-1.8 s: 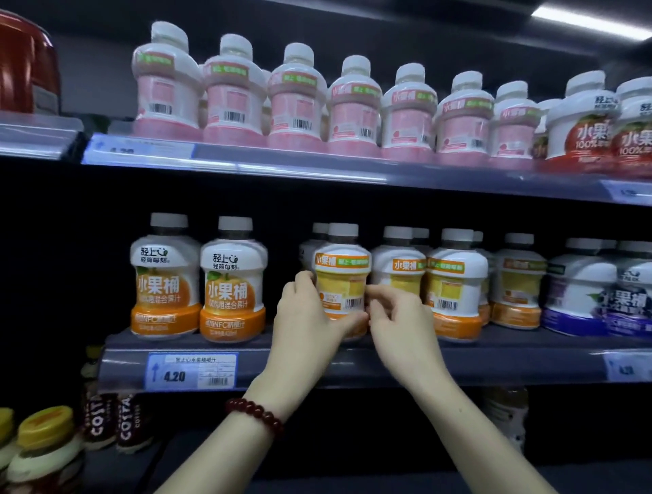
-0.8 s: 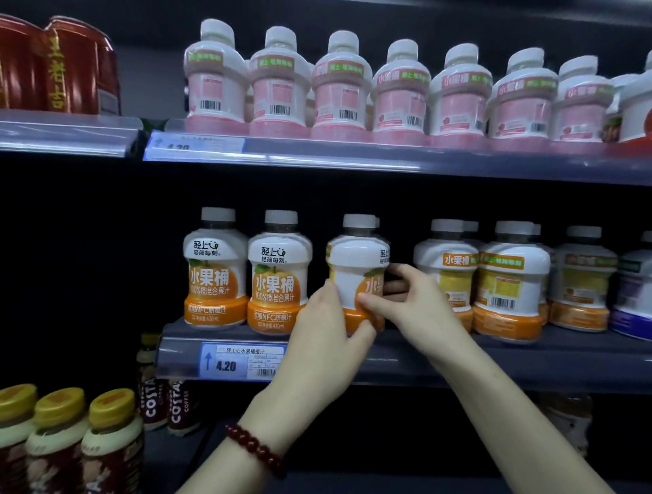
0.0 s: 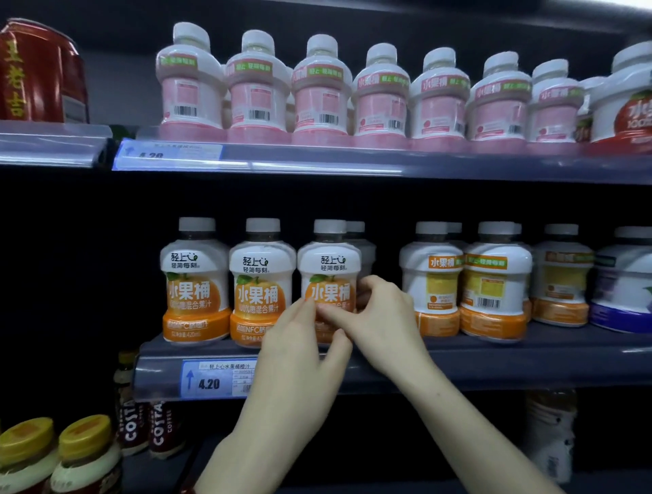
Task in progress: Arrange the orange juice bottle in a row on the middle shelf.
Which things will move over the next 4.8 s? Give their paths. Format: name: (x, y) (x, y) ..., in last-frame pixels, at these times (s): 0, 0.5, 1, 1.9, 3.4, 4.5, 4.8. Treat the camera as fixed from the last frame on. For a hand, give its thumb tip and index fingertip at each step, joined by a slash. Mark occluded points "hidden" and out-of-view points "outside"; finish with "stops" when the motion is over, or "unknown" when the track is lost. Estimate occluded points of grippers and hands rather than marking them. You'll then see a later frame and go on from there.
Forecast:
orange juice bottle: (431, 280) (431, 280) (423, 279) (407, 280) (403, 280) (389, 282) (392, 282)
orange juice bottle: (496, 282) (496, 282) (487, 282) (471, 281) (461, 281) (452, 282) (452, 283)
left hand: (342, 319)/(340, 308) (464, 305)/(421, 259) (443, 291)/(396, 269) (440, 303)/(385, 273) (442, 316)/(372, 250) (411, 321)/(370, 262) (411, 331)/(383, 272)
right hand: (317, 300)/(343, 290) (489, 298)/(510, 288) (476, 303)/(494, 277) (451, 301)/(481, 271) (439, 309)/(475, 280) (454, 312)/(453, 277) (447, 306)/(459, 273)

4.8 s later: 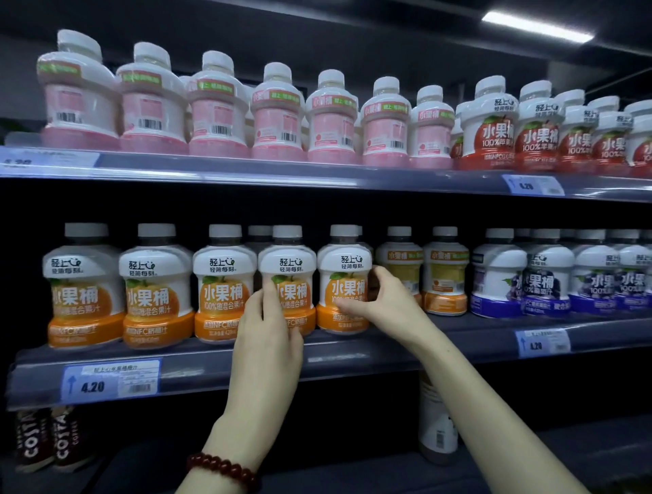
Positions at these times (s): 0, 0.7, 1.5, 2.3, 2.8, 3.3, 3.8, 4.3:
orange juice bottle: (399, 265) (399, 265) (401, 268) (399, 268) (410, 277) (406, 279) (398, 279) (399, 278)
orange juice bottle: (445, 271) (445, 271) (451, 267) (447, 268) (463, 275) (462, 276) (456, 277) (454, 276)
left hand: (297, 325)/(272, 272) (339, 330)/(339, 298) (427, 288)/(386, 282) (420, 284)/(388, 280) (437, 289)/(398, 288) (435, 293)/(396, 290) (425, 297)/(394, 281) (427, 291)/(391, 276)
right hand: (334, 301)/(353, 271) (335, 300)/(352, 275) (441, 283)/(458, 279) (432, 283)/(465, 273) (447, 285)/(483, 275) (455, 297)/(474, 270) (457, 293)/(469, 258) (446, 291)/(468, 262)

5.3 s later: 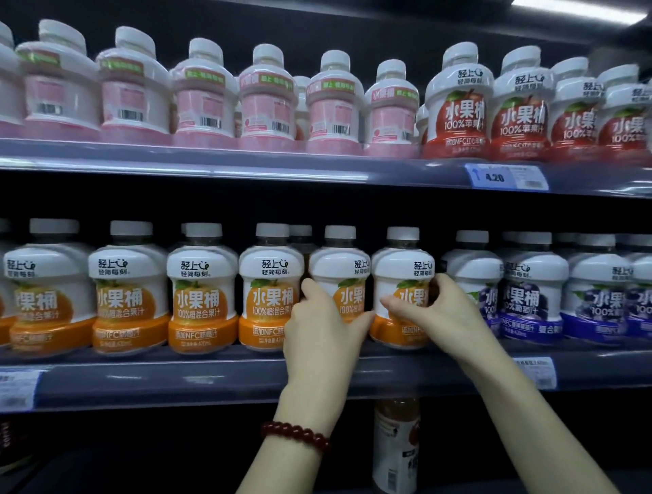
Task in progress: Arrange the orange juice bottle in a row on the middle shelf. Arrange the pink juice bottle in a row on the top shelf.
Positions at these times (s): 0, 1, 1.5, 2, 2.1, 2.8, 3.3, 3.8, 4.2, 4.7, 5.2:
purple grape juice bottle: (473, 279) (473, 279) (473, 279) (473, 279) (473, 279) (475, 282) (464, 283) (489, 285) (492, 286) (492, 280) (478, 261)
left hand: (369, 307)/(324, 289) (352, 315)/(323, 294) (344, 315)/(325, 286) (343, 328)/(338, 321) (369, 329)/(364, 324) (483, 307)/(472, 296) (455, 310)/(452, 300) (526, 313)/(521, 294) (518, 313)/(512, 295) (507, 308)/(503, 280) (310, 208)/(320, 200)
right hand: (379, 301)/(407, 282) (376, 305)/(408, 273) (375, 309)/(408, 276) (384, 314)/(407, 284) (391, 318)/(410, 283) (489, 311)/(498, 298) (498, 312)/(483, 286) (501, 301)/(555, 294) (505, 312)/(527, 286) (515, 297)/(549, 268) (350, 191)/(358, 184)

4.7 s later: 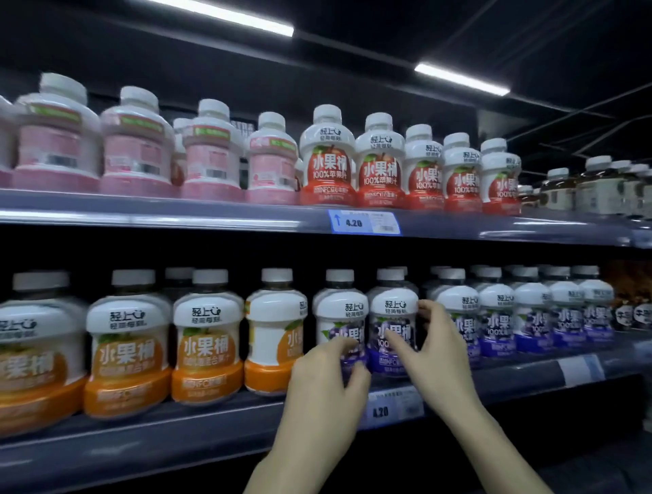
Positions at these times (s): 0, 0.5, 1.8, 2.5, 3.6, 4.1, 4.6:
purple grape juice bottle: (340, 321) (306, 308) hidden hidden hidden hidden hidden
purple grape juice bottle: (392, 321) (346, 322) hidden hidden hidden hidden hidden
left hand: (363, 345)/(363, 317) (147, 259)/(166, 249) outside outside outside outside outside
right hand: (384, 331)/(412, 301) (189, 242)/(201, 233) outside outside outside outside outside

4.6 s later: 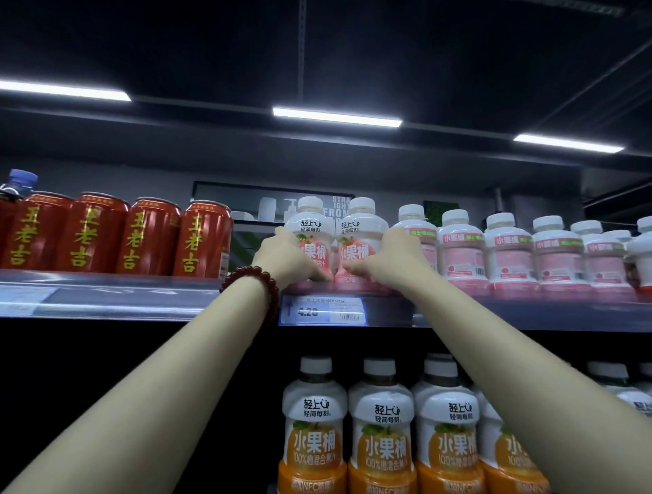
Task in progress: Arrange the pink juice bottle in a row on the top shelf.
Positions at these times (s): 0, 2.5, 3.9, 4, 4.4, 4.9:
pink juice bottle: (414, 242) (403, 244) (402, 243) (408, 244) (398, 245) (412, 248)
left hand: (336, 277)/(292, 248) (420, 276)/(400, 268) (415, 300)/(393, 297) (427, 282)/(409, 288) (403, 312)/(392, 323) (442, 277)/(415, 270)
right hand: (339, 261)/(373, 250) (450, 260)/(471, 258) (446, 256)/(471, 252) (448, 258)/(469, 256) (445, 261)/(468, 258) (459, 264)/(488, 268)

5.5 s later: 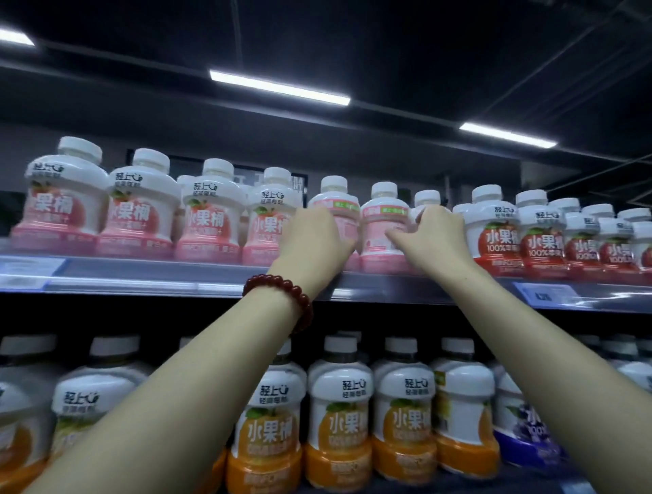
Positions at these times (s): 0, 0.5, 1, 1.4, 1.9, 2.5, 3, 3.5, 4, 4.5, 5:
pink juice bottle: (385, 227) (388, 226) (389, 225) (388, 227) (389, 226) (389, 227) (391, 227) (405, 222) stops
pink juice bottle: (427, 212) (427, 212) (427, 212) (427, 212) (427, 212) (427, 212) (427, 212) (435, 234) (426, 230) stops
left hand: (354, 236)/(325, 233) (358, 243)/(337, 236) (351, 249)/(336, 238) (351, 257)/(324, 238) (359, 256)/(333, 251) (351, 255)/(327, 246) (349, 254)/(322, 244) (390, 215)/(376, 207) (409, 237)/(410, 238) (397, 245)/(392, 247) (425, 272)/(410, 267)
right hand: (389, 228)/(409, 233) (374, 241)/(391, 236) (374, 241)/(398, 237) (371, 241)/(394, 238) (368, 241)/(395, 235) (374, 248)/(393, 244) (379, 248)/(393, 244) (442, 217)/(448, 228) (418, 233)/(433, 227) (406, 246)/(453, 218) (422, 247)/(458, 214)

